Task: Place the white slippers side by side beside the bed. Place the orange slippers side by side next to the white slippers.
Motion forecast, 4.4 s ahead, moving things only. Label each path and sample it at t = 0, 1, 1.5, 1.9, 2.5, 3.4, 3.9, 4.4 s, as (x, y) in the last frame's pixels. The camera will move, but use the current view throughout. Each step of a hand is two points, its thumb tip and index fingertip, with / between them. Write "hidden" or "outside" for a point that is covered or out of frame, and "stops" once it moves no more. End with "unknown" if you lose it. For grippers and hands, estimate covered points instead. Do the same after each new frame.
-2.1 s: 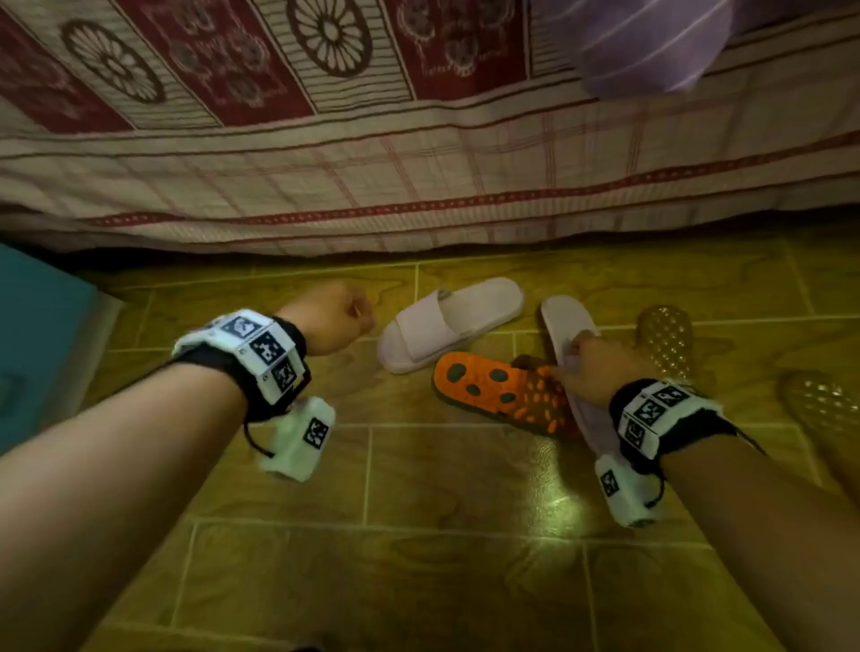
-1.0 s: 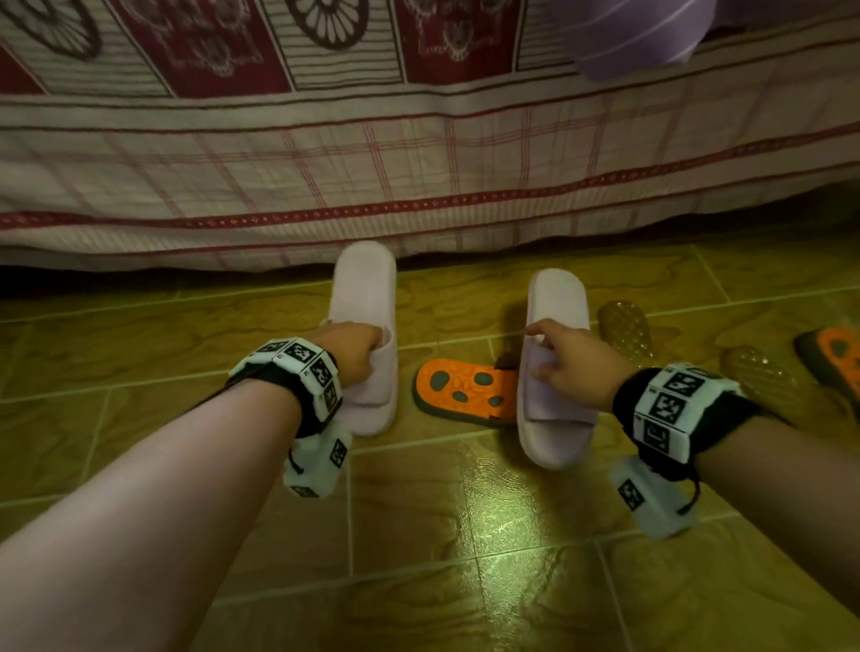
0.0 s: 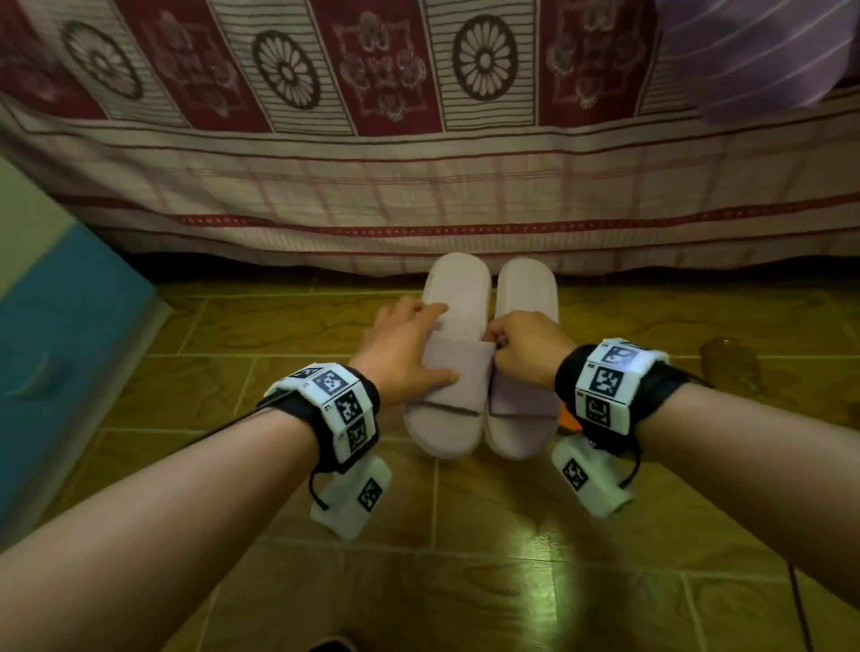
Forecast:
white slide slipper: (451, 356) (265, 322) (256, 340) (272, 345) stops
white slide slipper: (523, 359) (335, 328) (313, 342) (320, 351) (325, 343) stops
orange spotted slipper: (568, 419) (568, 419) (568, 419) (568, 419) (568, 419) (568, 419) (568, 419) (608, 405)
left hand: (459, 373)/(443, 306) (248, 337)/(239, 315) (255, 369)/(225, 342) (258, 371)/(240, 340) (290, 287)/(296, 291) (456, 309)/(448, 308) (639, 379)/(624, 366) (661, 367)/(651, 365)
right hand: (497, 353)/(483, 360) (294, 315)/(290, 317) (259, 347)/(271, 334) (280, 358)/(282, 326) (332, 308)/(327, 302) (632, 356)/(616, 345) (706, 384)/(696, 379) (716, 385)/(703, 384)

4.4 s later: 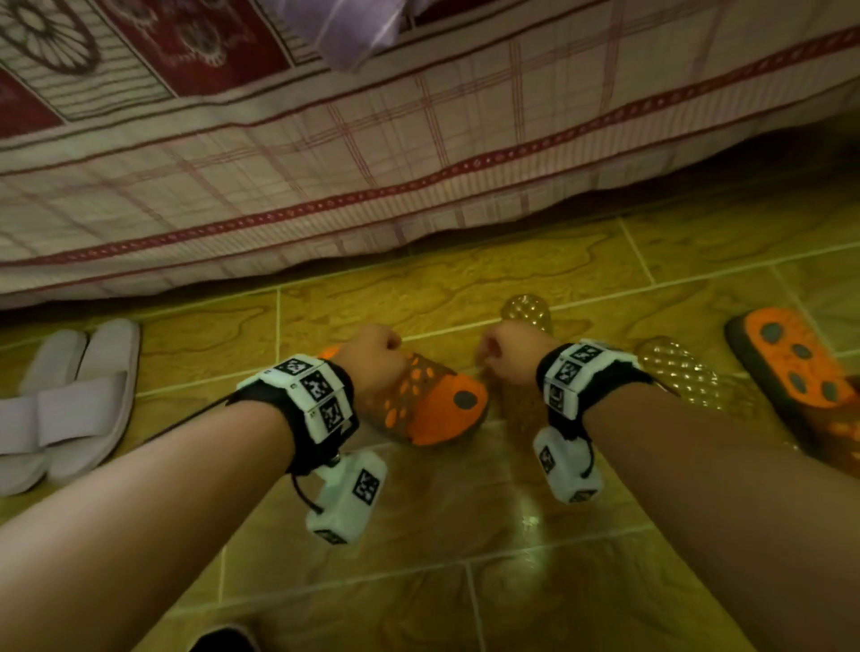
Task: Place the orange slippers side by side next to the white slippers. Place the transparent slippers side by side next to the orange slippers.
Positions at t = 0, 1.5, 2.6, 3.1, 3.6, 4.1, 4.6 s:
orange spotted slipper: (403, 395) (569, 339) (185, 369) (189, 378) (191, 378) (184, 379) (182, 364)
orange spotted slipper: (810, 384) (812, 382) (245, 354) (237, 365) (244, 365) (224, 377) (242, 376)
left hand: (412, 360)/(408, 357) (558, 381)/(603, 318) (162, 397)/(163, 361) (168, 404)/(178, 352) (179, 405)/(170, 373) (163, 388)/(161, 364) (224, 310)/(231, 311)
right hand: (489, 358)/(484, 357) (800, 385)/(809, 370) (259, 378)/(250, 336) (219, 385)/(226, 350) (245, 397)/(250, 345) (227, 390)/(239, 352) (294, 352)/(295, 352)

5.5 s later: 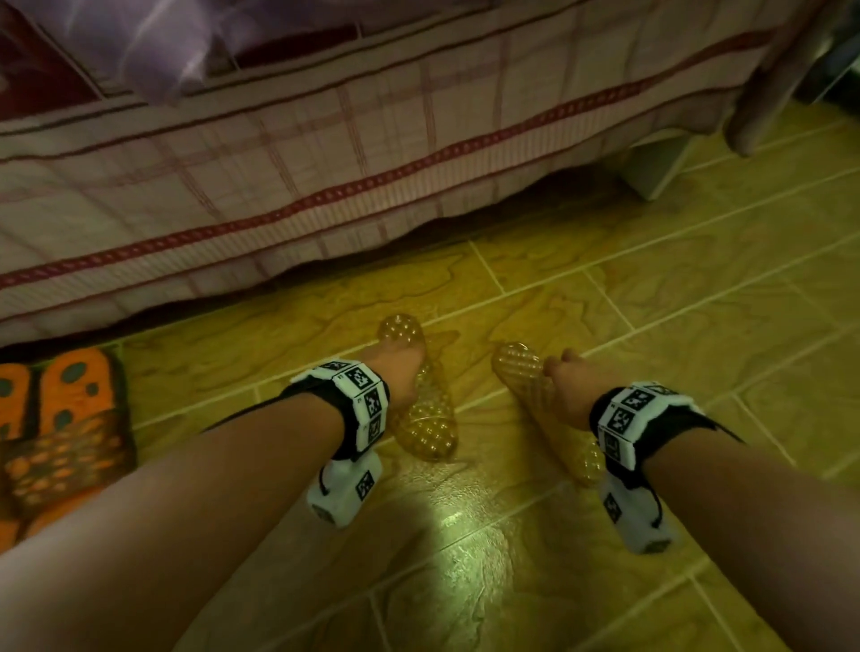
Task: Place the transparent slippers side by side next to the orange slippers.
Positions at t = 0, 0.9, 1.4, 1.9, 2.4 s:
transparent studded slipper: (417, 387) (372, 375) (189, 382) (207, 390) (232, 395)
transparent studded slipper: (548, 410) (474, 369) (298, 357) (269, 372) (271, 376)
left hand: (415, 384)/(424, 357) (385, 383)/(371, 364) (182, 394)/(166, 380) (196, 399)/(194, 380) (218, 397)/(224, 387)
right hand: (546, 391)/(545, 368) (470, 379)/(480, 373) (278, 372)/(301, 360) (265, 373)/(271, 370) (270, 382)/(270, 373)

